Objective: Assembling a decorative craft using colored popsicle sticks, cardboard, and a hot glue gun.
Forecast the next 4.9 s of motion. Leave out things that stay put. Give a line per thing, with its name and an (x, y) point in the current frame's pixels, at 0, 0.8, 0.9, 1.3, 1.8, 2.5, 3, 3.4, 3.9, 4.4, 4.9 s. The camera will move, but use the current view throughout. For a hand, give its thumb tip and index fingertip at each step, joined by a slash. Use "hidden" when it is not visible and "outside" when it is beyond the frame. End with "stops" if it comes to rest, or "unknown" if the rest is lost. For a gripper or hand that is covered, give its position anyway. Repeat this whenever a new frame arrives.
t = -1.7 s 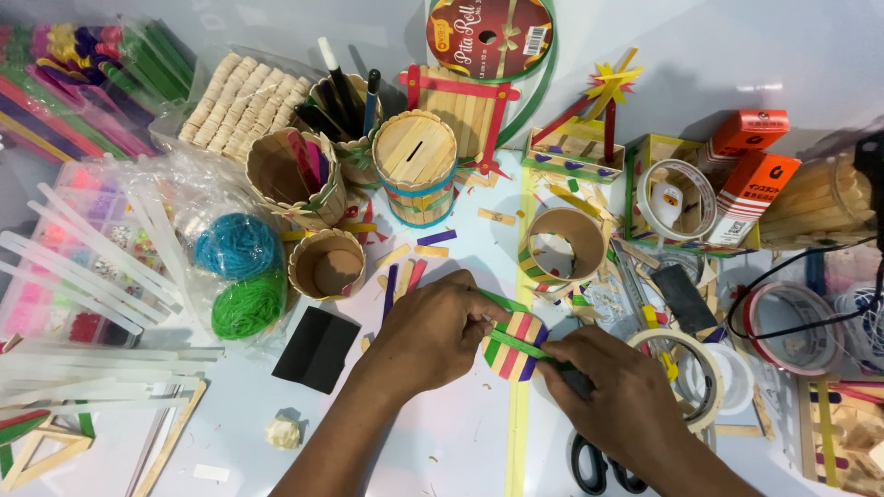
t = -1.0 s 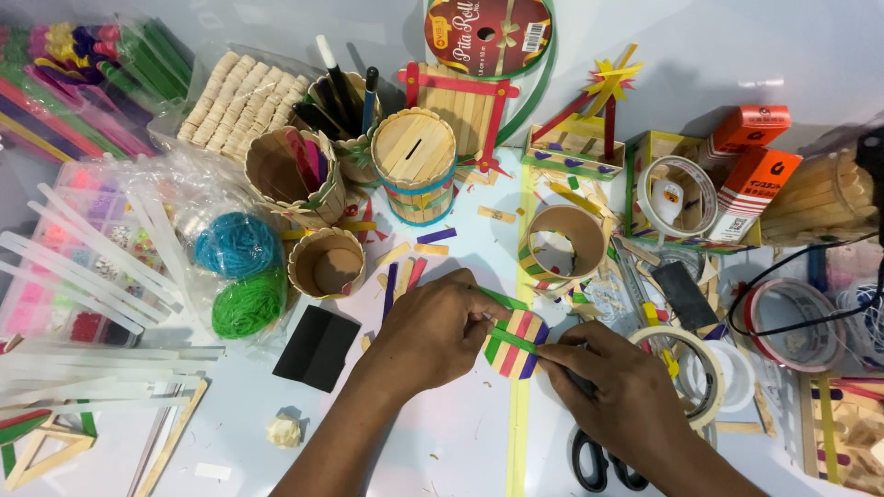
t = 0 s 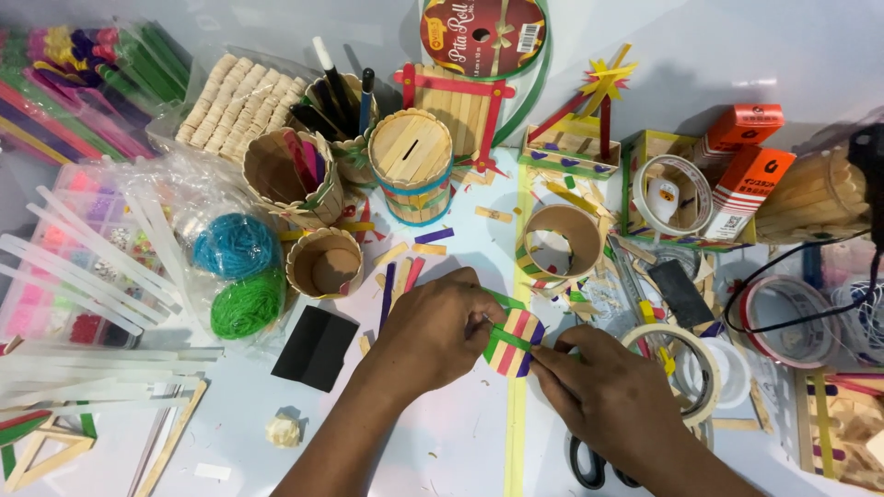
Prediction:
round striped popsicle-stick disc: (512, 342) (513, 341) (512, 342) (501, 337) (505, 340) (479, 341) stops
green popsicle stick crosspiece: (512, 341) (510, 338) (511, 340) (498, 335) (507, 338) (484, 342) stops
left hand: (479, 325)/(496, 331) (474, 332)/(505, 325) (470, 321)/(496, 302) (467, 314)/(456, 318) (473, 317)/(461, 321) (470, 326)/(453, 318) (473, 331)/(450, 311) (472, 328)/(445, 313) (467, 337)/(457, 325) (418, 349)/(428, 337) (461, 339)/(448, 329)
right hand: (536, 369)/(535, 351) (534, 367)/(536, 351) (534, 369)/(535, 349) (511, 380)/(509, 341) (557, 350)/(531, 315) (533, 362)/(499, 339) (504, 366)/(486, 346) stops

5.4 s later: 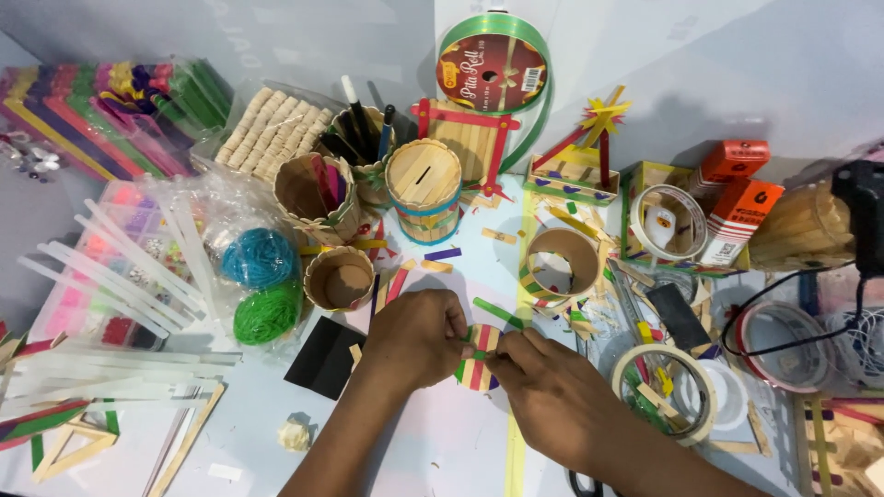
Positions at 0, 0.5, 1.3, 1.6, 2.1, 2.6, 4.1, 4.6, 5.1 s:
left hand: (471, 348)/(458, 340) (458, 350)/(455, 344) (464, 350)/(457, 345) (465, 350)/(457, 344) (466, 349)/(455, 345) (464, 351)/(458, 345) (462, 349)/(456, 338) (463, 351)/(458, 338) (453, 350)/(453, 336)
right hand: (509, 377)/(487, 363) (514, 378)/(485, 367) (530, 383)/(483, 359) (530, 386)/(487, 364) (534, 390)/(484, 362) (546, 377)/(494, 357) (559, 373)/(498, 364) (556, 375)/(497, 363) (542, 374)/(492, 364)

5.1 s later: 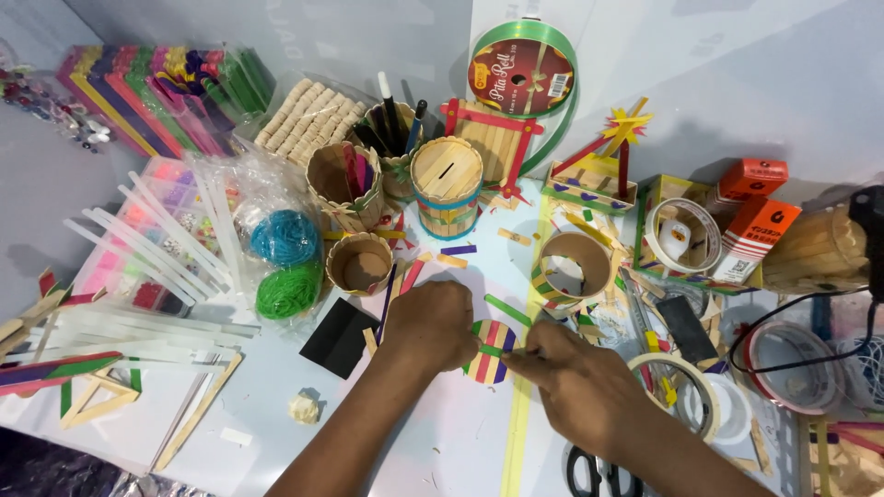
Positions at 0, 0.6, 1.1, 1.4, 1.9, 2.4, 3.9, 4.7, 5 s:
left hand: (462, 341)/(463, 328) (461, 342)/(466, 331) (478, 346)/(466, 336) (457, 338)/(460, 333) (448, 339)/(460, 331) (451, 339)/(462, 333) (472, 338)/(459, 333) (475, 304)/(436, 335) (479, 306)/(465, 323)
right hand: (548, 373)/(499, 358) (554, 371)/(495, 357) (554, 374)/(509, 362) (551, 374)/(508, 361) (529, 369)/(489, 357) (528, 363)/(485, 352) (546, 372)/(505, 361) (513, 385)/(521, 323) (510, 383)/(517, 326)

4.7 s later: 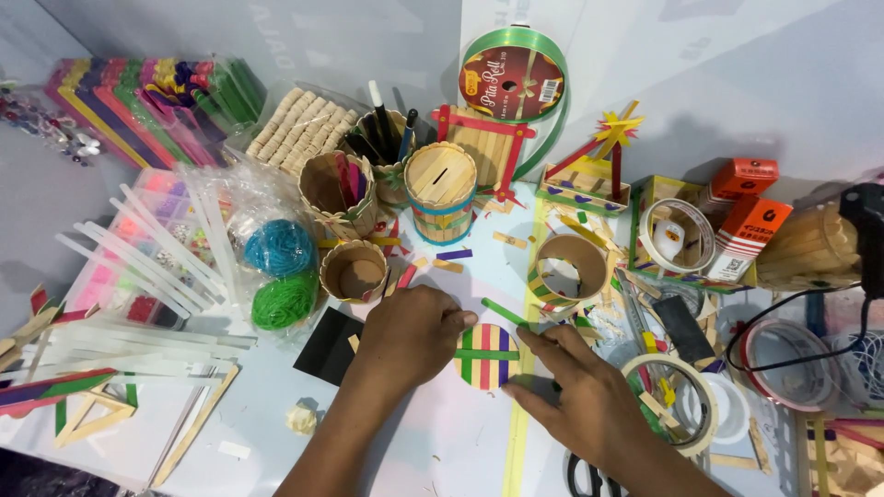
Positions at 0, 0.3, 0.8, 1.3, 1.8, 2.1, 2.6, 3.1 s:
round striped popsicle-stick disc: (486, 355) (488, 353) (488, 353) (514, 352) (535, 337) (544, 343) (545, 343) (560, 335)
green popsicle stick crosspiece: (486, 355) (488, 352) (488, 352) (511, 354) hidden hidden hidden (554, 335)
left hand: (472, 310)/(434, 342) (476, 312)/(462, 329) (487, 324)/(460, 338) (525, 336)/(514, 328) (544, 332)/(495, 352) (550, 339)/(501, 360) (549, 337)/(500, 359) (551, 340)/(550, 345)
right hand: (512, 390)/(519, 327) (509, 388)/(515, 330) (509, 383)/(515, 328) (532, 358)/(533, 366) (554, 347)/(548, 351) (556, 350)/(554, 365) (557, 348)/(554, 364) (569, 342)/(569, 357)

